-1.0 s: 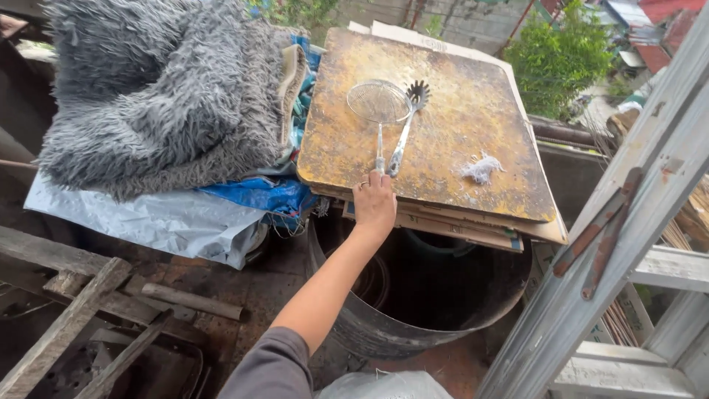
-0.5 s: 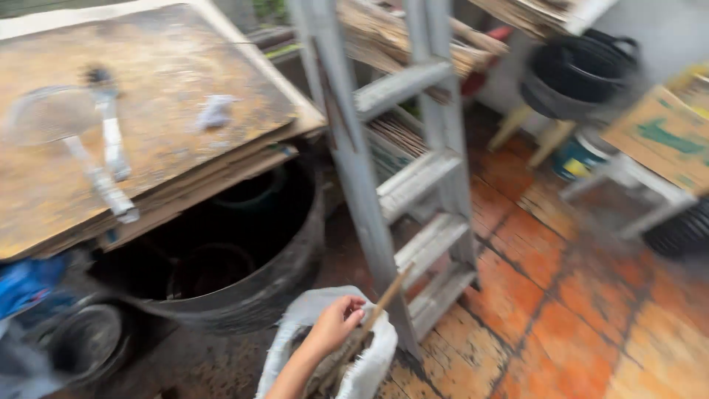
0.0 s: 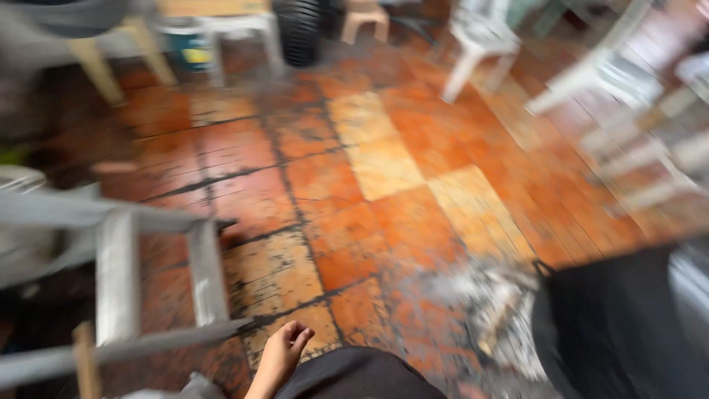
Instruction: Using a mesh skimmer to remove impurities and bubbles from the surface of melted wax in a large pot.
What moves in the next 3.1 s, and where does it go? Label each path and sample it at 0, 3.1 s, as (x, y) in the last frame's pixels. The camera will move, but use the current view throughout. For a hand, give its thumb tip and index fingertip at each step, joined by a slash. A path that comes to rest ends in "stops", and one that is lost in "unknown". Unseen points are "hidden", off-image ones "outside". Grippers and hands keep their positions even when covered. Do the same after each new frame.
left hand: (312, 332)/(309, 335) (693, 147)/(690, 147)
right hand: (460, 371)/(451, 372) (569, 249)/(564, 253)

